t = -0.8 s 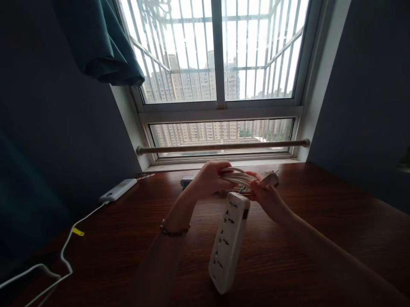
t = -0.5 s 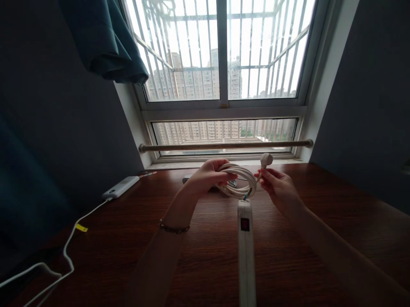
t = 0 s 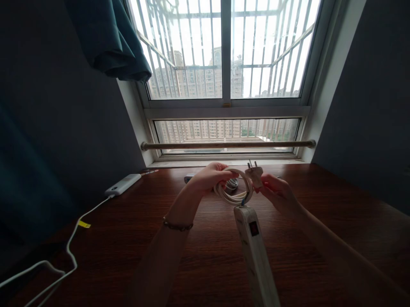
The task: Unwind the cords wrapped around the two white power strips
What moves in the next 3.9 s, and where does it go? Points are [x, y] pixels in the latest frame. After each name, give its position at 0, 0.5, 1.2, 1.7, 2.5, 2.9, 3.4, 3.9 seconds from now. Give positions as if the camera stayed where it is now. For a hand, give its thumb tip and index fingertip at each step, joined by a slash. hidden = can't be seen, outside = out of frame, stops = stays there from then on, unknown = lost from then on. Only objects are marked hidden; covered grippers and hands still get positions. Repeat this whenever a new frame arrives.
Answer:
white power strip with coiled cord and red switch: [254, 252] [251, 244] [272, 253] [268, 226] [222, 188] [212, 172] [202, 172] [205, 186]
left hand: [241, 175]/[231, 179] [239, 173]/[234, 174] [264, 183]/[263, 162] [279, 211]/[262, 169] [244, 183]/[256, 163] [235, 175]/[234, 150] [222, 176]/[231, 159] [224, 195]/[229, 180]
right hand: [258, 185]/[256, 185] [250, 190]/[250, 190] unknown

